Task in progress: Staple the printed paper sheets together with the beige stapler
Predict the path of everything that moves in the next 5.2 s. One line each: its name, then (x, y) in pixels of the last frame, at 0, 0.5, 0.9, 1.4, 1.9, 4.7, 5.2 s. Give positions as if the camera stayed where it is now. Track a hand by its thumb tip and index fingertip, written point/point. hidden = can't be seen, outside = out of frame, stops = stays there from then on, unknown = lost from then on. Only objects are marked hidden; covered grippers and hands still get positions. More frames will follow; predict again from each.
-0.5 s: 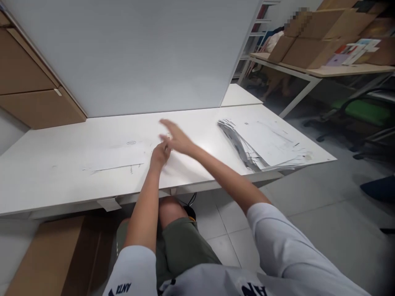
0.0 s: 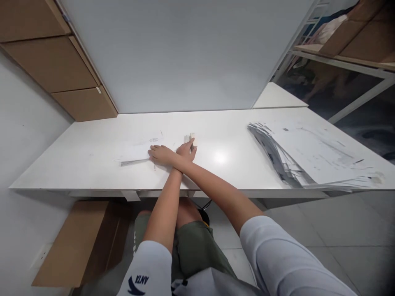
set of white paper sheets: (171, 161) (205, 173) (201, 168) (204, 166) (203, 167) hidden hidden
left hand: (195, 148)/(194, 138) (190, 147)/(192, 139) (186, 147)/(192, 139) (190, 149)/(193, 138) (191, 153)/(193, 140) unknown

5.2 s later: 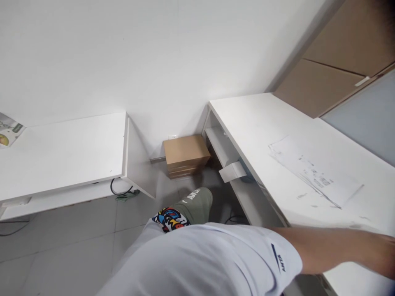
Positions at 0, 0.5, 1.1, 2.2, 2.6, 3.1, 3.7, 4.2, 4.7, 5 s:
set of white paper sheets: hidden outside (379, 273) (393, 272) outside (382, 261) (393, 274) outside outside outside

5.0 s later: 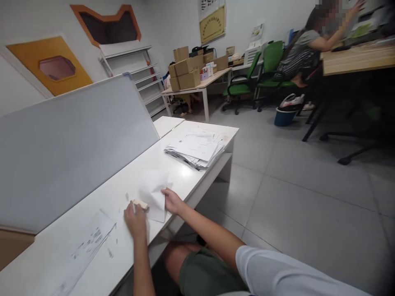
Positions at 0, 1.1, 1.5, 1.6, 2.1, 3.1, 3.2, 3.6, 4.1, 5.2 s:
beige stapler: (141, 205) (152, 208) stops
set of white paper sheets: (154, 192) (193, 150) (202, 148) stops
set of white paper sheets: (86, 247) (86, 247) (86, 247) (86, 247) (86, 247) (81, 274) (74, 281) (56, 293) outside (53, 290)
left hand: (136, 204)/(133, 199) (149, 203)/(142, 197) (148, 203)/(142, 196) (147, 203)/(142, 196) (143, 208)/(139, 198) (82, 289)/(85, 283) (77, 295)/(84, 287) outside outside outside
right hand: (160, 189)/(158, 186) (195, 145)/(188, 142) (188, 152)/(183, 150) (189, 164)/(185, 161) outside/(193, 293) outside outside outside/(199, 293) outside/(201, 289) unknown

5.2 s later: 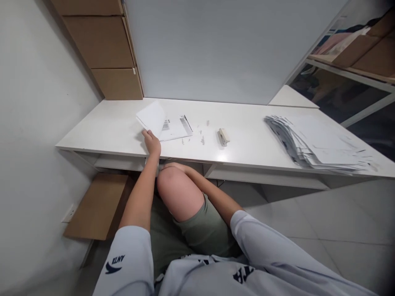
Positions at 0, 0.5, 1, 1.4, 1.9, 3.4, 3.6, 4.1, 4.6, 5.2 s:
beige stapler: (223, 136) (223, 136) (223, 136) (221, 137) (195, 112) (178, 143) (177, 144) (178, 140) (175, 154) (174, 152)
set of white paper sheets: (151, 118) (154, 125) (148, 128) (148, 125) (146, 127) (184, 172) (184, 172) (186, 171) stops
left hand: (148, 129)/(150, 134) (150, 132)/(149, 136) (146, 134)/(145, 137) (147, 135)/(147, 140) (148, 135)/(148, 137) (173, 180)/(167, 178) (175, 181)/(168, 180) (178, 182)/(171, 181) (178, 183)/(175, 184) (179, 183)/(174, 183)

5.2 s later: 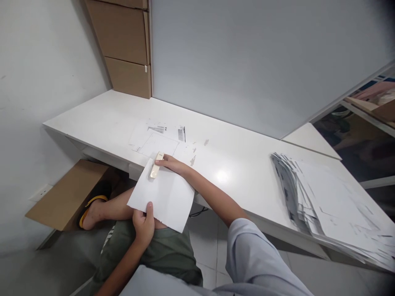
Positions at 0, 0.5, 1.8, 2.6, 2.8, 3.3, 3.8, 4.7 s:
beige stapler: (156, 166) (150, 174) (149, 177) (148, 177) (150, 173) (177, 150) (188, 146) (194, 148)
set of white paper sheets: (162, 195) (163, 203) (164, 204) (163, 203) (163, 203) (161, 203) (164, 206) (163, 207)
right hand: (153, 162)/(152, 160) (148, 171)/(146, 168) (147, 175)/(144, 170) (147, 176)/(145, 170) (150, 170)/(148, 163) (176, 139)/(175, 143) (185, 137)/(190, 138) (193, 141)/(191, 137)

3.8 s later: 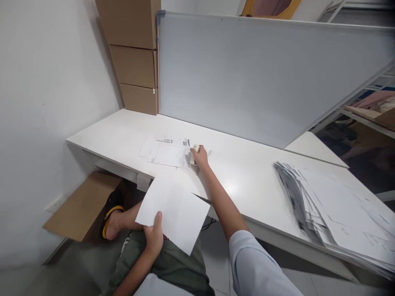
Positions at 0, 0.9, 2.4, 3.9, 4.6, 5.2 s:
beige stapler: (194, 156) (200, 158) (201, 157) (203, 154) (197, 159) (196, 158)
set of white paper sheets: (173, 214) (171, 216) hidden (336, 204) stops
set of white paper sheets: (168, 155) (168, 155) (168, 155) (197, 177) (199, 184) (200, 187)
left hand: (159, 210)/(152, 204) (157, 211)/(152, 207) (171, 204)/(164, 191) (211, 202)/(204, 181) (223, 211)/(215, 191) (201, 182)/(195, 170)

